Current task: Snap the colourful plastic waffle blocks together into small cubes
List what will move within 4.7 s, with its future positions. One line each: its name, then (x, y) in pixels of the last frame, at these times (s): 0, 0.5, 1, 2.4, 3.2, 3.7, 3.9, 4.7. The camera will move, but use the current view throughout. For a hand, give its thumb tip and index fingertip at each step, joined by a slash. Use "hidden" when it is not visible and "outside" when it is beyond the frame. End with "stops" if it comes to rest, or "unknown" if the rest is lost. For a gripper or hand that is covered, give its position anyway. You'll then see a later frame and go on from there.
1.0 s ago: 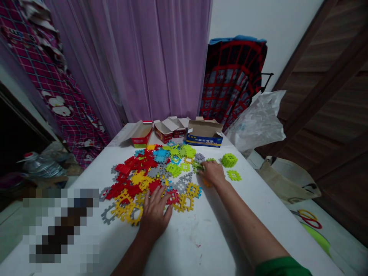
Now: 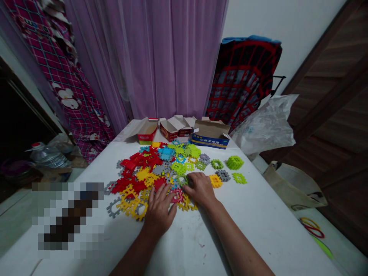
dark green waffle frame: (183, 182) (180, 178) (188, 175) (218, 164) stops
right hand: (184, 186)/(186, 178) (179, 184)/(181, 175) (186, 180)/(185, 170) (220, 166)/(222, 163) (221, 166)/(222, 163) (220, 165)/(222, 164) (211, 166)/(210, 166) (201, 170)/(205, 167)

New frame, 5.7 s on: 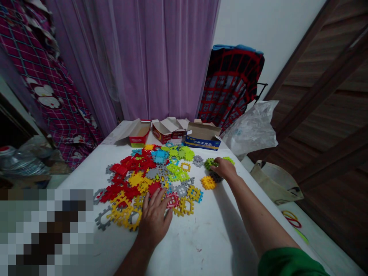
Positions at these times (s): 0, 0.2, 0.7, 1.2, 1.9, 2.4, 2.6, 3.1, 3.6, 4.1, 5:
yellow waffle frame: (187, 206) (187, 206) (187, 206) (187, 206) (187, 206) (187, 206) (187, 206) (187, 206) (187, 206) (187, 206) (172, 196)
right hand: (213, 167)/(214, 162) (212, 167)/(214, 163) (211, 168)/(214, 163) (210, 168)/(205, 167) (217, 161)/(212, 160) (229, 177)/(226, 173) (224, 170)/(221, 165) (221, 167)/(218, 162) (222, 168)/(220, 163) (210, 187)/(204, 184) (195, 201)/(194, 191)

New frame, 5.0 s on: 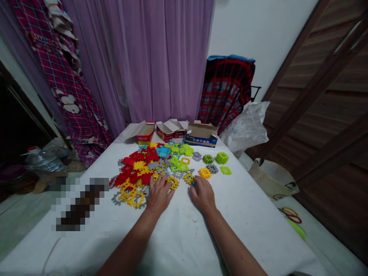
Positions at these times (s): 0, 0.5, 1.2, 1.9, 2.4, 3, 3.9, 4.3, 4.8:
yellow waffle frame: (189, 179) (187, 180) (187, 184) (217, 184) (219, 181) stops
yellow waffle frame: (173, 183) (174, 184) (173, 185) (174, 184) (174, 184) (179, 191) (184, 191) (190, 194) (193, 194)
light blue waffle frame: (194, 183) (191, 183) (190, 180) (188, 175) stops
left hand: (172, 189)/(172, 184) (170, 189)/(172, 186) (172, 189)/(169, 178) (171, 190)/(172, 179) (171, 189)/(171, 178) (177, 196)/(176, 176) (171, 190)/(175, 178) stops
right hand: (192, 187)/(192, 179) (188, 185)/(189, 176) (190, 189)/(191, 179) (222, 189)/(219, 181) (227, 183)/(222, 180) (184, 196)/(183, 185) (185, 197)/(185, 188) (197, 197)/(190, 191) (196, 201)/(197, 193)

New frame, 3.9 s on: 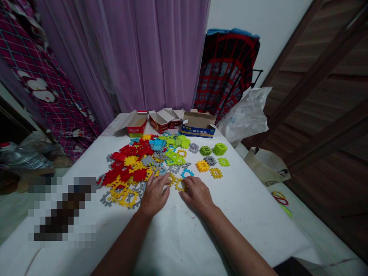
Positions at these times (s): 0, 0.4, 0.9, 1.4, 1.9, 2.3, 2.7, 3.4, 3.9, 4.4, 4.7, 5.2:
yellow waffle frame: (216, 172) (216, 172) (216, 172) (216, 172) (216, 172) (216, 172) (216, 172) (216, 172) (216, 172) (217, 173) (215, 173) (201, 167)
yellow waffle frame: (181, 186) (187, 188) (191, 188) (217, 171) (216, 171) (216, 171) (217, 171) (218, 170) (218, 170) (217, 172) (215, 171) (201, 166)
stack of yellow waffle blocks: (202, 166) (202, 166) (202, 166) (202, 166) (202, 166) (202, 166) (202, 166) (200, 163) (196, 158) stops
right hand: (182, 193)/(182, 182) (195, 192)/(187, 185) (193, 196)/(195, 187) (215, 175)/(224, 172) (215, 176)/(223, 172) (215, 176)/(223, 171) (216, 176)/(221, 171) (204, 171)/(203, 174) (197, 165)/(197, 169) (214, 175)/(224, 169) (214, 176)/(221, 170) (199, 171)/(206, 165)

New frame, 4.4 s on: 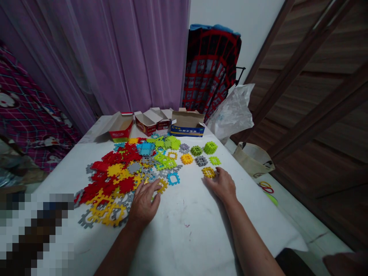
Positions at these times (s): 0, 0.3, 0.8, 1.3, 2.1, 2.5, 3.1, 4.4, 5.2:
yellow waffle frame: (209, 174) (207, 174) (193, 169) (193, 169) (191, 171) (191, 171) (191, 171) hidden hidden
yellow waffle frame: (209, 172) (207, 171) (193, 167) (193, 168) (191, 169) (191, 169) (191, 169) hidden hidden
yellow waffle frame: (162, 186) (162, 186) (162, 186) (162, 186) (159, 187) (160, 189) (164, 186) (192, 168) (192, 168)
left hand: (157, 193)/(160, 179) (157, 193)/(160, 180) (157, 193)/(160, 180) (157, 193)/(160, 179) (147, 187)/(152, 176) stops
right hand: (207, 176)/(216, 168) (206, 177)/(213, 170) (191, 173)/(198, 166) (191, 173)/(197, 167) (161, 196)/(162, 184) (167, 195)/(159, 183) (165, 194)/(170, 187) (193, 174)/(199, 167) (199, 177)/(196, 177)

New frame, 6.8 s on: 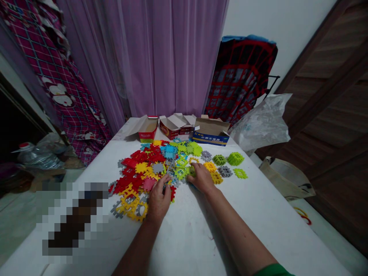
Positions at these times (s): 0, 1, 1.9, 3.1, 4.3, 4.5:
lime green waffle frame: (191, 171) (194, 190) (199, 192) (241, 173) (238, 172) (238, 172)
right hand: (189, 176)/(189, 165) (200, 189)/(195, 189) (204, 197)/(201, 188) (241, 175)/(251, 171) (238, 176)/(245, 171) (238, 176)/(245, 171)

